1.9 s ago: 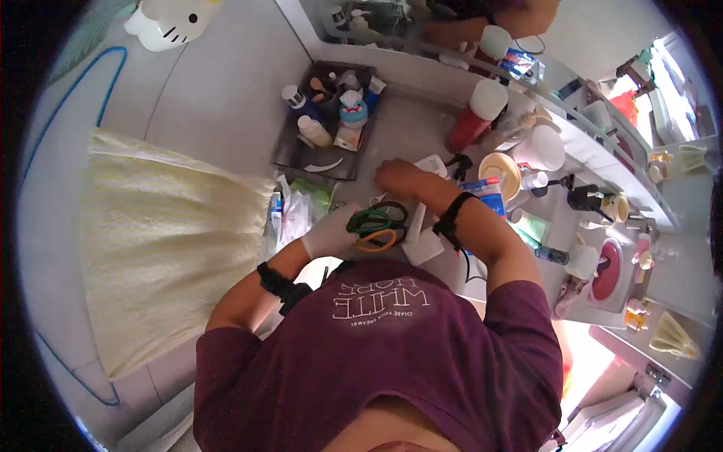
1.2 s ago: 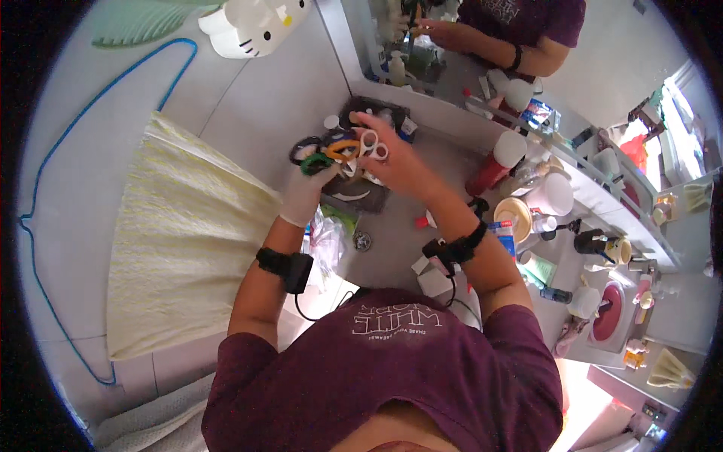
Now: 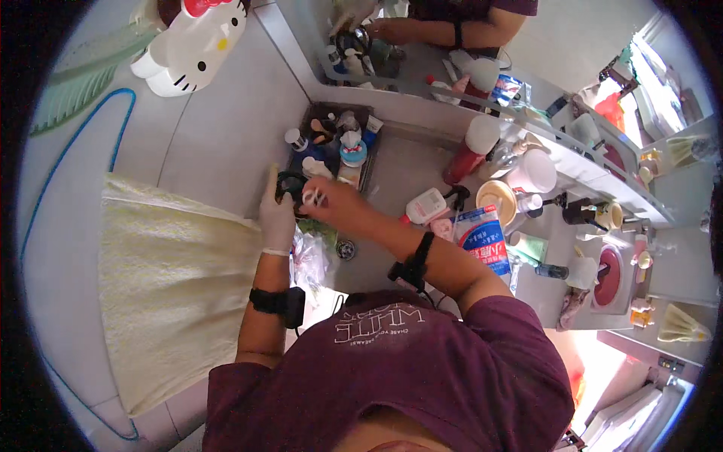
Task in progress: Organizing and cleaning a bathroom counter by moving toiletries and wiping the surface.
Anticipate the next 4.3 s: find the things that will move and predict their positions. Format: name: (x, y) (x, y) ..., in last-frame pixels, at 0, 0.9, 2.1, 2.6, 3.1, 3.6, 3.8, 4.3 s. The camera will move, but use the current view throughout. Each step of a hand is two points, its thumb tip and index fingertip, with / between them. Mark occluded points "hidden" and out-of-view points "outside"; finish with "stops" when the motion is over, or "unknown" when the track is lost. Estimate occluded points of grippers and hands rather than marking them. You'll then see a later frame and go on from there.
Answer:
bunch of scissors: (296, 190) (301, 192) (285, 176) stops
white bottle with red cap: (425, 207) (425, 207) (344, 184) (301, 188) (307, 190) stops
pink bottle with white cap: (444, 229) (444, 229) (444, 229) (444, 229) (444, 229) (427, 224) (377, 194) (328, 200)
left hand: (286, 193)/(275, 164) (294, 197)/(287, 177) (283, 191)/(277, 158) stops
right hand: (306, 209)/(309, 189) (379, 207)/(373, 187) (353, 196)/(356, 181) (304, 194)/(297, 180) (443, 233)/(436, 212) (426, 226)/(417, 207) (393, 182)/(390, 167) (337, 207)/(338, 191)

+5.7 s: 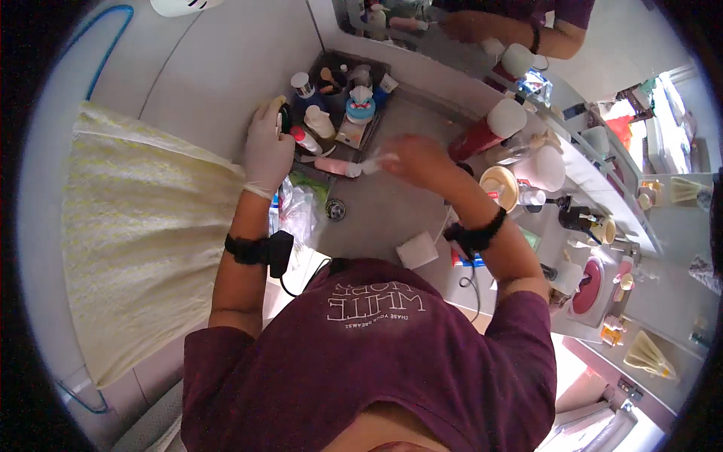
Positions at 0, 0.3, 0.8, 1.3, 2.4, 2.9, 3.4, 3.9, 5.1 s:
pink bottle with white cap: (338, 167) (338, 167) (328, 164) (309, 157) (321, 160) stops
flat pink stick: (410, 159) (410, 159) (410, 159) (410, 159) (410, 159) (410, 159) (410, 159) (389, 152) hidden
slim white tube: (378, 163) (346, 132) (369, 122) stops
white plastic box: (417, 251) (417, 251) (417, 251) (417, 251) (398, 226) (334, 140) (335, 148) stops
right hand: (385, 169)/(390, 159) (340, 141)/(345, 125) (343, 167)/(343, 157) (302, 154)/(316, 147) (404, 243)/(397, 211) (332, 154)/(332, 128) (434, 163)/(437, 158) (381, 155)/(394, 155) (421, 176)/(425, 169)

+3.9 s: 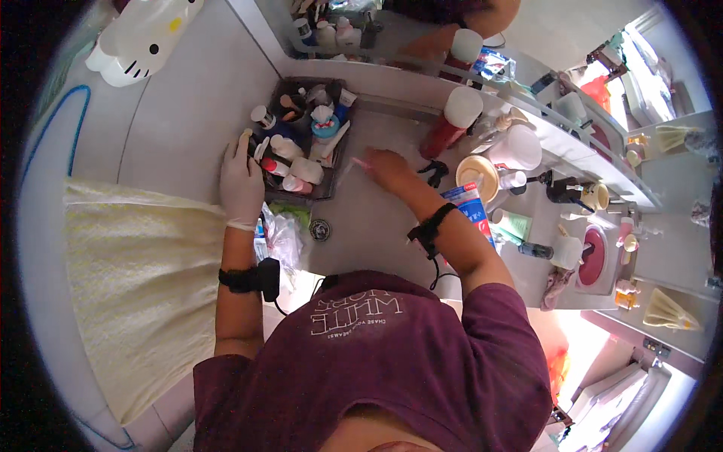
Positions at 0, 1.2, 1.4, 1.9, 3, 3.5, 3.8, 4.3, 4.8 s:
blue and red pouch: (470, 214) (470, 214) (461, 225) (434, 186) (291, 193) (293, 179) (288, 176) (296, 174) (304, 171)
right hand: (356, 168)/(370, 166) (395, 182)/(399, 173) (470, 216)/(483, 208) (453, 195)/(456, 188) (301, 184)/(304, 149) (332, 186)/(318, 163) (319, 187)/(319, 176) (272, 173)/(274, 168) (404, 169)/(403, 161)

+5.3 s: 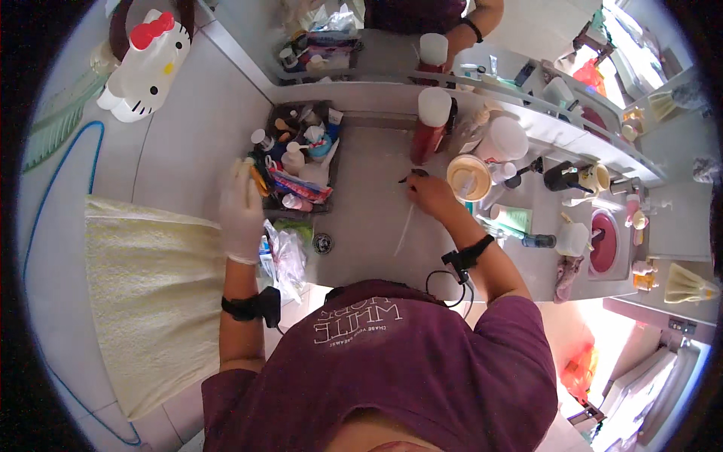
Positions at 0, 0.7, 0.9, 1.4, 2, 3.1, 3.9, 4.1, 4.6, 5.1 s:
black spray nozzle with tube: (416, 177) (480, 192) (478, 202) (428, 218) stops
beige bowl: (468, 177) (468, 177) (468, 177) (468, 177) (470, 180) (384, 177) (367, 140) stops
red can with white cap: (429, 124) (429, 124) (429, 124) (429, 124) (429, 124) (429, 124) (429, 124) (429, 124) (431, 125) (419, 137)
left hand: (255, 182)/(251, 161) (347, 201)/(357, 181) (392, 202)/(396, 192) (400, 207)/(400, 201) (273, 221)/(272, 203) (276, 228)/(280, 215) (273, 232)/(278, 214) (272, 235)/(276, 216) (262, 260)/(263, 241) (280, 310)/(278, 297)
right hand: (410, 190)/(412, 184) (476, 209)/(487, 191) (476, 220)/(481, 211) (454, 217)/(460, 199) (476, 205)/(473, 194) (409, 203)/(400, 193) (379, 159)/(378, 150) (376, 163)/(377, 151) (419, 153)/(440, 135) (402, 161)/(420, 142)

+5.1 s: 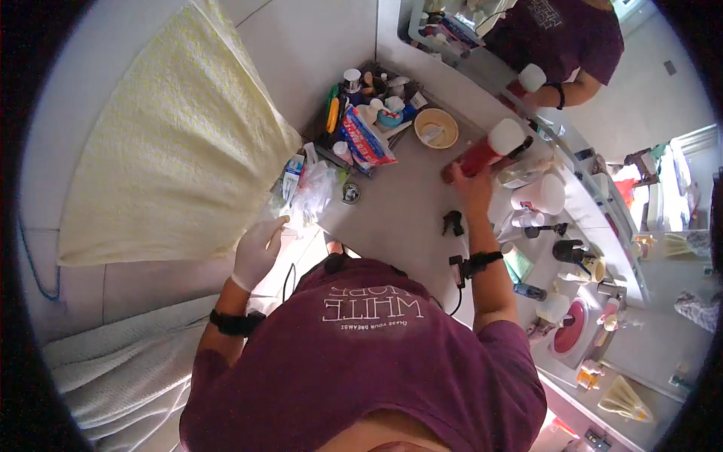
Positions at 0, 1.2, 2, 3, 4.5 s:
red can with white cap: (487, 151) (441, 113) (402, 106) (421, 117) (421, 117)
dark spray bottle: (515, 153) (507, 149) (426, 149) (434, 153) (434, 153)
clear pump bottle: (528, 169) (528, 169) (528, 169) (523, 177) (370, 197)
left hand: (280, 232)/(285, 219) (454, 133)/(419, 95) (413, 123)/(386, 103) (415, 133)/(400, 109) (371, 224)/(372, 189)
right hand: (456, 163)/(478, 157) (496, 141)/(522, 145) (418, 153)/(432, 132) (508, 169)/(515, 170) (403, 283)/(416, 259)

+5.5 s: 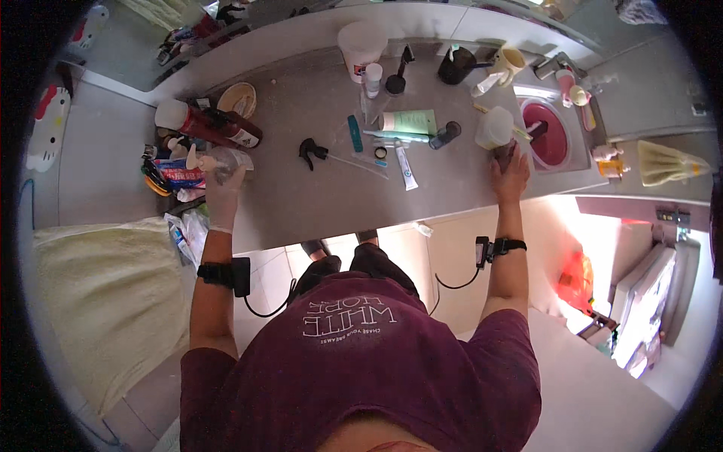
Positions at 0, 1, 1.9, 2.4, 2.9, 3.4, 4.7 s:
black spray nozzle with tube: (312, 151) (312, 151) (312, 151) (312, 151) (312, 151) (317, 153) (277, 129)
small dark blue bottle: (445, 134) (371, 176) (239, 181) (230, 186) stops
pale green tube: (409, 122) (409, 122) (409, 122) (406, 124) (339, 154) (272, 218) (273, 192)
mint green toothbrush: (401, 136) (401, 136) (401, 136) (393, 135) (320, 150) (270, 192) (257, 163)
left hand: (244, 169)/(220, 159) (330, 233)/(312, 194) (255, 186)/(245, 180) (237, 210)/(237, 202) (318, 213)/(316, 193) (281, 205)/(279, 202) (276, 203)/(261, 179)
right hand: (494, 160)/(517, 145) (367, 191)/(369, 172) (414, 139)/(414, 107) (415, 140)/(412, 113) (346, 177)/(348, 144) (333, 160)/(334, 143) (282, 105)/(278, 88)

